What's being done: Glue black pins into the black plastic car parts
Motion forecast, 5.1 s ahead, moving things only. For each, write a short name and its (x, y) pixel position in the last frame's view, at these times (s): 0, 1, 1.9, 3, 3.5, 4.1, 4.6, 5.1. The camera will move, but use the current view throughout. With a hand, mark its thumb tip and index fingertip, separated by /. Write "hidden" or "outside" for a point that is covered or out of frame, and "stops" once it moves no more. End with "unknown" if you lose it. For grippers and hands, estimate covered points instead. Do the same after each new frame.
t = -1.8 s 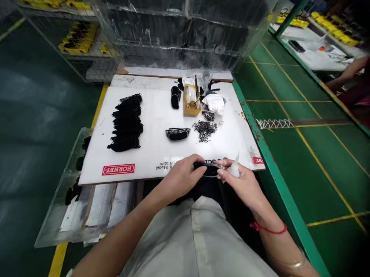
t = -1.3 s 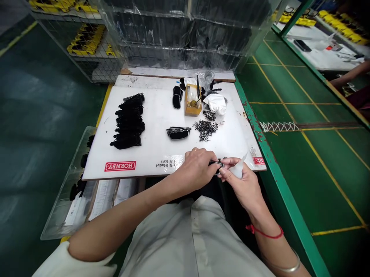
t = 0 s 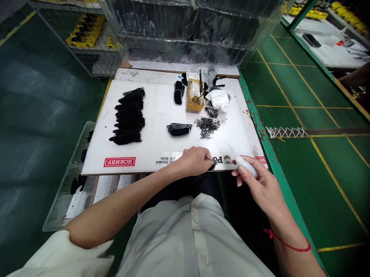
white glue bottle: (245, 165) (249, 175) (247, 176) (249, 176) (254, 134) (211, 91) (239, 139) (228, 146)
black plastic car part: (210, 164) (211, 165) (210, 164) (211, 164) (205, 161) (188, 154) stops
thin metal rod tool: (202, 94) (202, 94) (202, 94) (202, 94) (202, 94) (200, 94) (209, 143) (206, 146)
left hand: (214, 163)/(212, 166) (209, 162)/(212, 163) (209, 162)/(212, 164) (210, 162)/(212, 163) (205, 158)/(207, 159) (188, 150)/(190, 153) stops
right hand: (240, 168)/(237, 160) (238, 169)/(238, 165) (236, 170)/(237, 166) (238, 170)/(239, 167) (250, 133)/(251, 134) (204, 91)/(202, 91) (221, 135)/(222, 132) (213, 142)/(213, 138)

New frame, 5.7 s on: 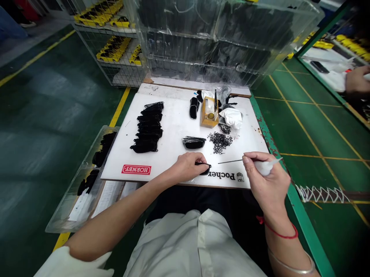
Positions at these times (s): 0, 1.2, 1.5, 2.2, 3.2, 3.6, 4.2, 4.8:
white glue bottle: (264, 168) (228, 127) (232, 146) (229, 167) (242, 172) (248, 175) (249, 177) (250, 177)
black plastic car part: (203, 168) (143, 144) (147, 129) hidden hidden hidden hidden hidden
black plastic car part: hidden hidden hidden (196, 143) (214, 166) (217, 166) stops
thin metal rod tool: (231, 162) (217, 114) stops
left hand: (209, 167)/(206, 169) (139, 141)/(147, 137) (154, 137)/(160, 133) (191, 148)/(193, 141) (219, 168)/(215, 159) (221, 168)/(218, 159) (222, 170)/(219, 159) (222, 171)/(220, 158)
right hand: (246, 159)/(246, 155) (220, 123)/(220, 118) (223, 141)/(223, 137) (220, 161)/(218, 160) (228, 167)/(225, 166) (232, 168)/(229, 169) (232, 171)/(229, 170) (232, 172)/(230, 171)

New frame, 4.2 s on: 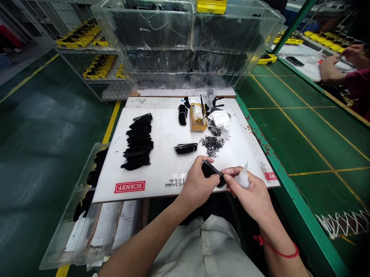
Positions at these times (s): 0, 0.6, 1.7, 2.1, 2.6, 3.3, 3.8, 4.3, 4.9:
white glue bottle: (243, 178) (244, 179) (242, 175) (239, 177) (228, 185) (235, 172) (223, 184) (241, 171) (250, 188)
right hand: (225, 175)/(223, 173) (226, 176)/(224, 175) (224, 176)/(222, 173) (225, 175)/(221, 173) (225, 182)/(217, 174) (221, 175)/(219, 173) (222, 182)/(213, 173) (234, 172)/(231, 166) (241, 183)/(241, 179)

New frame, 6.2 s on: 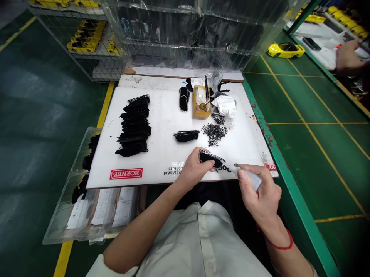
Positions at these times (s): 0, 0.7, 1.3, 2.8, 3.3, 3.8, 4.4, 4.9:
white glue bottle: (251, 179) (252, 179) (252, 178) (262, 144) (250, 150) (263, 137) (222, 103) (225, 144)
black plastic car part: (211, 159) (211, 160) (211, 159) (205, 152) (205, 152) (205, 153) (204, 161) (206, 162)
thin metal rod tool: (208, 102) (208, 102) (208, 102) (228, 141) (224, 146) (232, 134) (210, 100) (209, 102)
left hand: (214, 161)/(210, 154) (214, 161)/(210, 154) (214, 162)/(210, 154) (209, 153)/(203, 147) (209, 154)/(204, 147) (208, 154)/(203, 147) (207, 159)/(203, 156) (208, 154)/(205, 157)
right hand: (240, 173)/(242, 168) (241, 173)/(242, 168) (241, 172)/(242, 167) (244, 137)/(246, 133) (236, 144)/(237, 139) (246, 130)/(247, 126) (216, 100)/(214, 95) (219, 145)/(218, 145)

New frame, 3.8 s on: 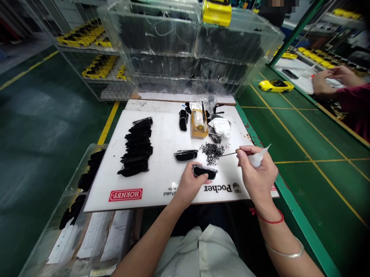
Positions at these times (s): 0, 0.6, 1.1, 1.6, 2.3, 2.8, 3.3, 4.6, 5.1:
white glue bottle: (256, 159) (217, 127) (223, 163) (220, 165) (234, 177) (238, 181) (237, 184) (225, 188) (226, 185)
black plastic car part: (205, 172) (204, 182) (205, 182) (207, 185) (215, 195) (215, 202) (216, 206) (208, 190) (211, 193)
thin metal rod tool: (228, 155) (207, 123) stops
small black pin: hidden hidden hidden (215, 163) (217, 180) (220, 183) (220, 189) (208, 183) (211, 185)
left hand: (207, 174)/(202, 167) (207, 179)/(202, 176) (207, 175)/(204, 177) (209, 175)/(206, 180) (217, 183)/(219, 186) (215, 185)/(217, 193) (217, 189)/(220, 197) (207, 191)/(205, 180) (210, 194)/(211, 184)
right hand: (240, 152)/(241, 148) (211, 125)/(210, 120) (218, 164)/(216, 164) (217, 167)/(218, 167) (219, 178)/(216, 176) (221, 182)/(219, 179) (221, 187)/(219, 184) (213, 186)/(212, 185) (212, 185)/(215, 186)

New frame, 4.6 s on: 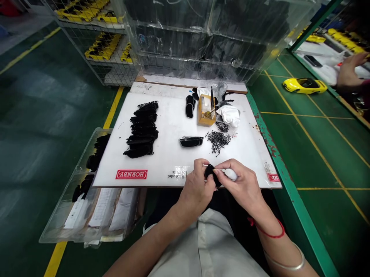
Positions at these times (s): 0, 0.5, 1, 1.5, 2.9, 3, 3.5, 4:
white glue bottle: (230, 174) (231, 171) (235, 173) (234, 174) (251, 175) (249, 174) (242, 172) (242, 171)
black plastic car part: (212, 175) (214, 178) (222, 189) (221, 192) (217, 169) stops
small black pin: (213, 168) (215, 170) (219, 173) (219, 173) hidden hidden hidden hidden
left hand: (211, 176)/(210, 165) (213, 178)/(215, 169) (220, 177)/(220, 175) (221, 177)/(221, 177) (210, 163)/(211, 157) stops
right hand: (217, 171)/(216, 171) (217, 170)/(219, 172) (221, 176)/(219, 175) (220, 176)/(221, 178) (240, 168)/(243, 164) (238, 168)/(240, 164) (233, 166)/(234, 162) (233, 165)/(233, 162)

